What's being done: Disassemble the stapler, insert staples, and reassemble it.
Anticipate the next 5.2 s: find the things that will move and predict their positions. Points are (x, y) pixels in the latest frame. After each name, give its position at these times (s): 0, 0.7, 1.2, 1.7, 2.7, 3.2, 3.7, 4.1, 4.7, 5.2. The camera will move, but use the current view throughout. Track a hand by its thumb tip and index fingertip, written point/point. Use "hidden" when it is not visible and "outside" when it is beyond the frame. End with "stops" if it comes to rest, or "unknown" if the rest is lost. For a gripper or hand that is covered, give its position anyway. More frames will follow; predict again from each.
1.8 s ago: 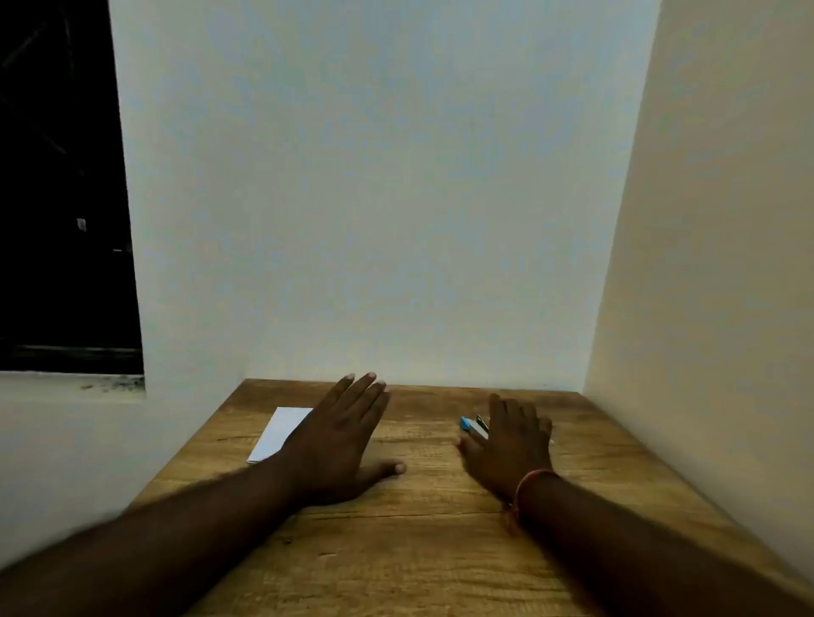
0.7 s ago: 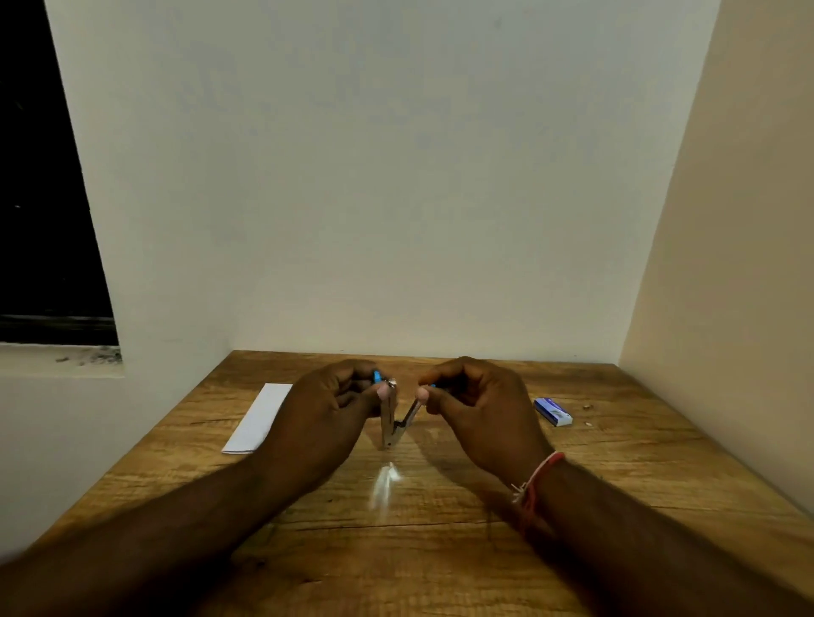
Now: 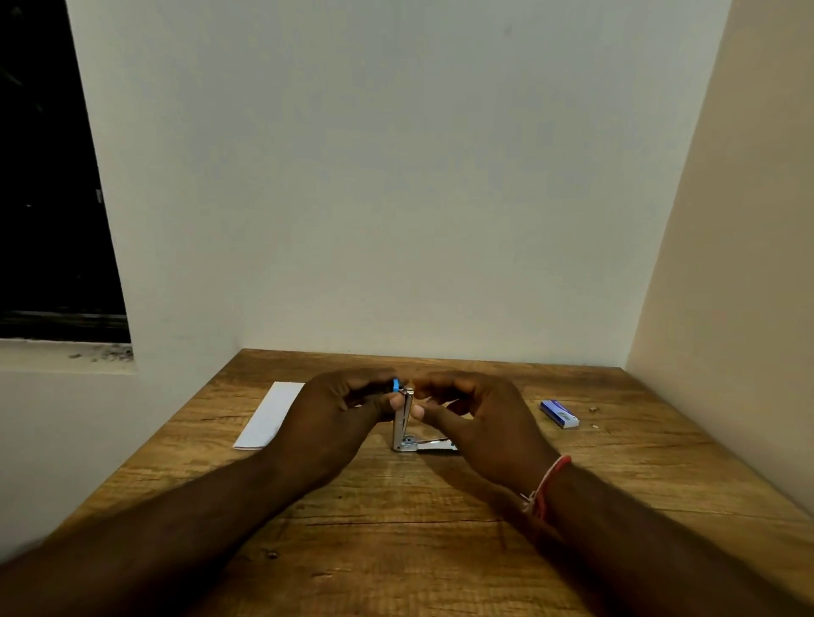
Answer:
small metal stapler with blue tips: (407, 429) (413, 434) (425, 438) (429, 443) (427, 442) (398, 441) (393, 412) (407, 427) (414, 425) (416, 443)
left hand: (400, 398)/(408, 377) (411, 396)/(414, 386) (392, 443)/(388, 431) (422, 458)/(442, 398) (415, 467)/(409, 455) (413, 412)/(399, 407) (399, 428)/(398, 398) (397, 444)/(409, 403) (399, 421)/(407, 413) (392, 416)/(403, 420)
right hand: (416, 406)/(414, 384) (416, 400)/(414, 398) (460, 403)/(456, 400) (448, 411)/(443, 408) (444, 403)/(438, 393) (441, 412)/(446, 402) (450, 418)/(456, 408) (436, 444)/(433, 432) (438, 420)/(429, 419) (443, 409)/(432, 419)

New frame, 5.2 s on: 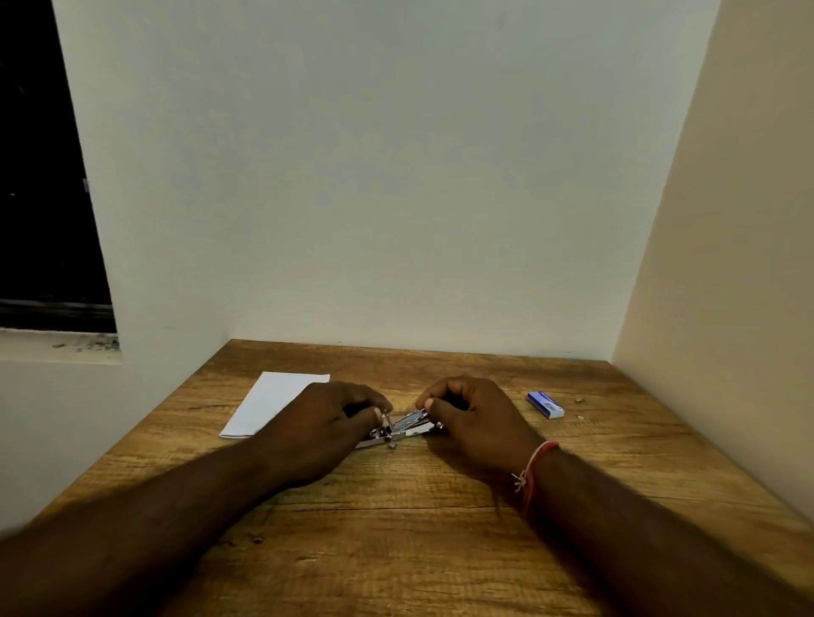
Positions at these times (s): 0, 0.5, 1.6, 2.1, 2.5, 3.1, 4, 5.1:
small blue staple box: (546, 405) hidden (416, 397) (414, 400) (398, 399) (383, 468) (392, 477) (396, 478)
left hand: (379, 405)/(390, 409) (361, 408)/(389, 379) (388, 392)/(391, 393) (399, 387)/(397, 397) (382, 392)/(376, 400) (399, 484)/(396, 453) (402, 483)/(402, 463) (401, 407)/(406, 397)
right hand: (431, 399)/(419, 409) (480, 371)/(499, 372) (415, 410)/(409, 382) (411, 413)/(404, 385) (424, 423)/(419, 368) (421, 476)/(413, 452) (429, 467)/(431, 469) (417, 406)/(408, 414)

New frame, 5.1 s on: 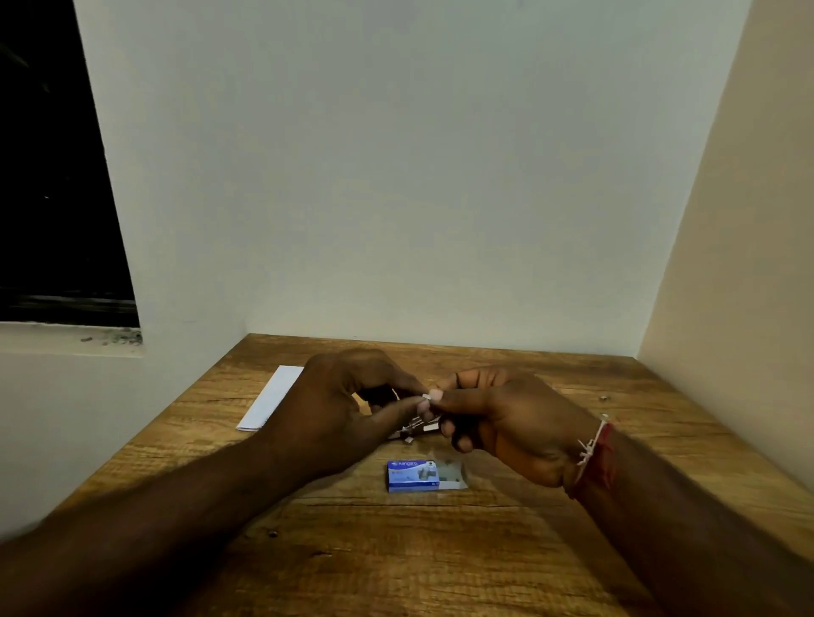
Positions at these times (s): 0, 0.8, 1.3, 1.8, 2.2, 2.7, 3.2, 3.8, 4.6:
small metal stapler with blue tips: (415, 426) (415, 426) (405, 428) (409, 433) (412, 431) (419, 428) (424, 429) (426, 426) (415, 409)
strip of staples: (427, 398) (424, 389) (426, 416) (430, 421) hidden hidden hidden hidden hidden
left hand: (421, 403)/(426, 393) (410, 381)/(404, 380) (408, 428)/(413, 398) (410, 429)/(417, 395) (406, 432)/(416, 388) (406, 432)/(415, 387) (407, 429)/(414, 385) (417, 419)/(424, 399) (399, 394)/(387, 386)
right hand: (437, 402)/(428, 410) (434, 394)/(425, 385) (431, 415)/(428, 412) (439, 416)/(429, 412) (436, 428)/(421, 417) (461, 422)/(452, 413) (473, 420)/(466, 416) (459, 417)/(447, 402) (449, 389)/(442, 367)

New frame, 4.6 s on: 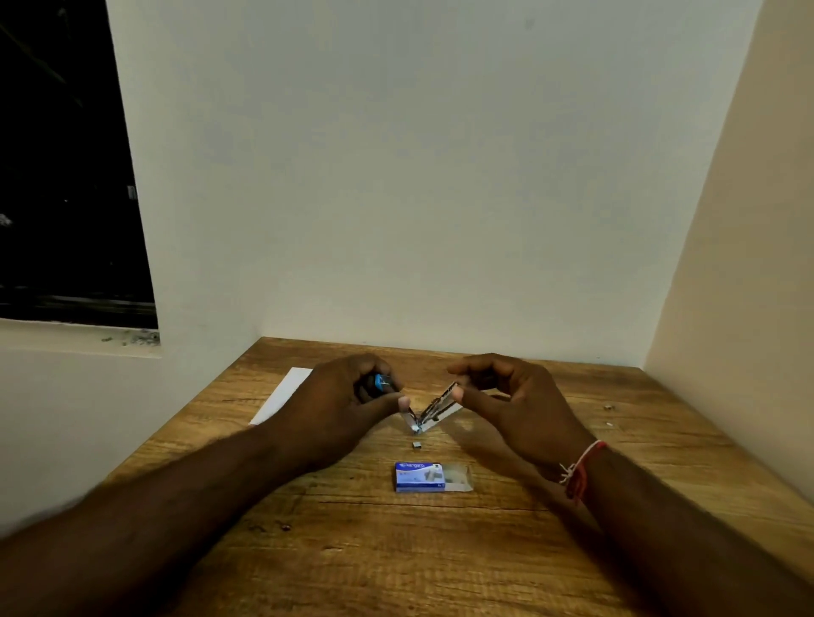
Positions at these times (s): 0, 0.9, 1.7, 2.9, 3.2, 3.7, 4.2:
small metal stapler with blue tips: (425, 411) (417, 400) (398, 406) (405, 404) stops
left hand: (408, 397)/(397, 390) (423, 420)/(418, 402) (395, 414)/(377, 395) (413, 492)/(416, 461) (414, 489)/(415, 460) (409, 485)/(408, 461) (407, 485)/(404, 460)
right hand: (458, 393)/(452, 372) (421, 407)/(423, 375) (423, 439)/(405, 400) (456, 473)/(453, 454) (455, 466)/(445, 455) (457, 495)/(443, 455) (451, 484)/(449, 465)

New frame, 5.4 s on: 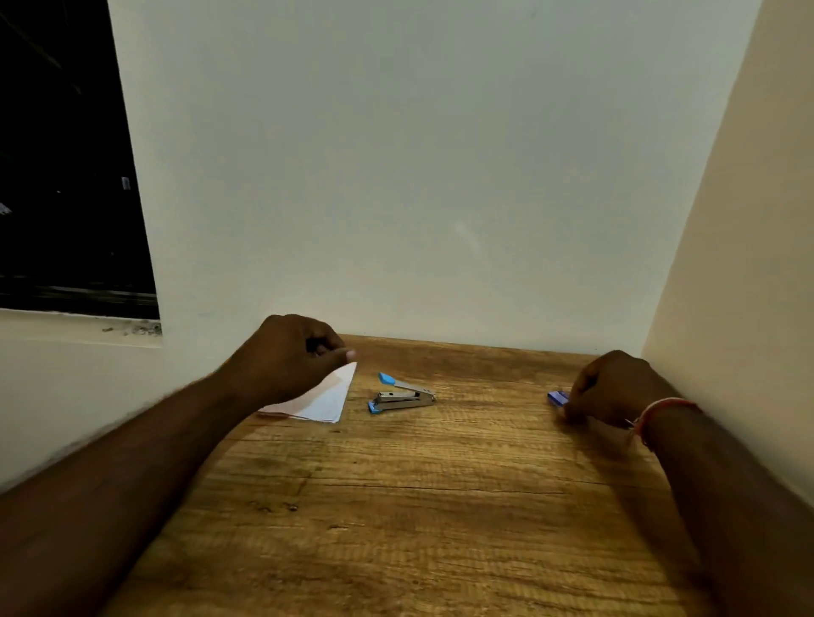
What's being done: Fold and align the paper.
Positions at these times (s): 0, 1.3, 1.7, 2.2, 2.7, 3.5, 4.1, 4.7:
small metal stapler with blue tips: (401, 396) (438, 390) stops
small blue staple box: (560, 399) (575, 406) stops
white folded paper: (318, 397) (324, 378) (400, 338) (427, 328) (429, 310) (435, 358) (415, 378) (405, 399)
left hand: (354, 351)/(343, 357) (313, 354)/(293, 374) (365, 321)/(377, 329) (381, 328)/(390, 331) (384, 323)/(394, 336) (409, 364)/(406, 361) (405, 339)/(412, 341) (413, 348)/(419, 356)
right hand: (562, 420)/(577, 408) (443, 404)/(439, 384) (435, 366)/(433, 359) (463, 343)/(454, 346) (465, 342)/(458, 349) (447, 360)/(453, 329) (432, 366)/(435, 365) (451, 365)/(433, 345)

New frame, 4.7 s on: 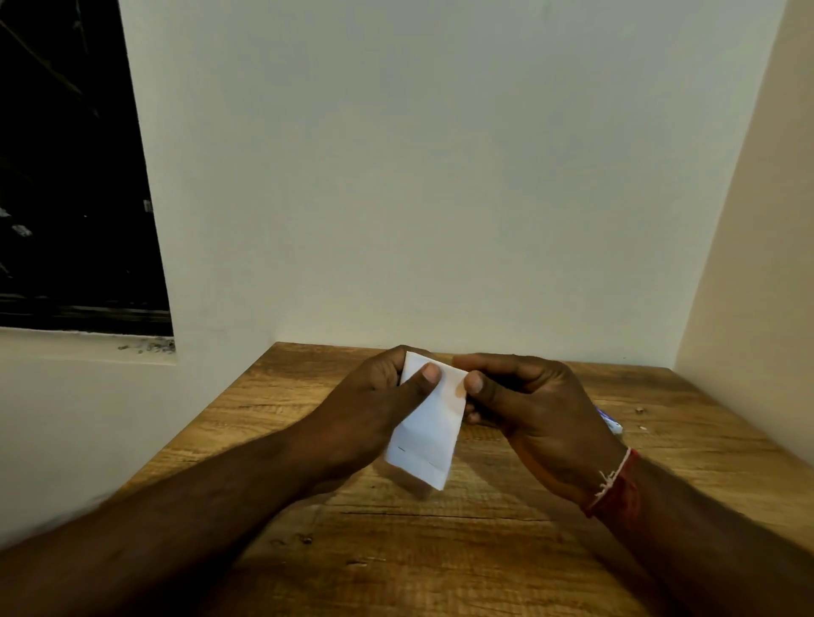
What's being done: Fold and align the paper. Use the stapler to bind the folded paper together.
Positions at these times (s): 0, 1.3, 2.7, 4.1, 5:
small metal stapler with blue tips: (466, 411) (466, 411) hidden (453, 394) (473, 382)
white folded paper: (427, 419) (429, 407) (448, 416) (396, 383) (412, 369)
left hand: (433, 365)/(438, 373) (435, 365)/(437, 367) (436, 410)/(450, 356) (414, 383)/(409, 353) (386, 378)/(399, 384)
right hand: (474, 382)/(454, 362) (459, 390)/(464, 388) (474, 377)/(475, 369) (457, 392)/(443, 398) (456, 392)/(456, 356)

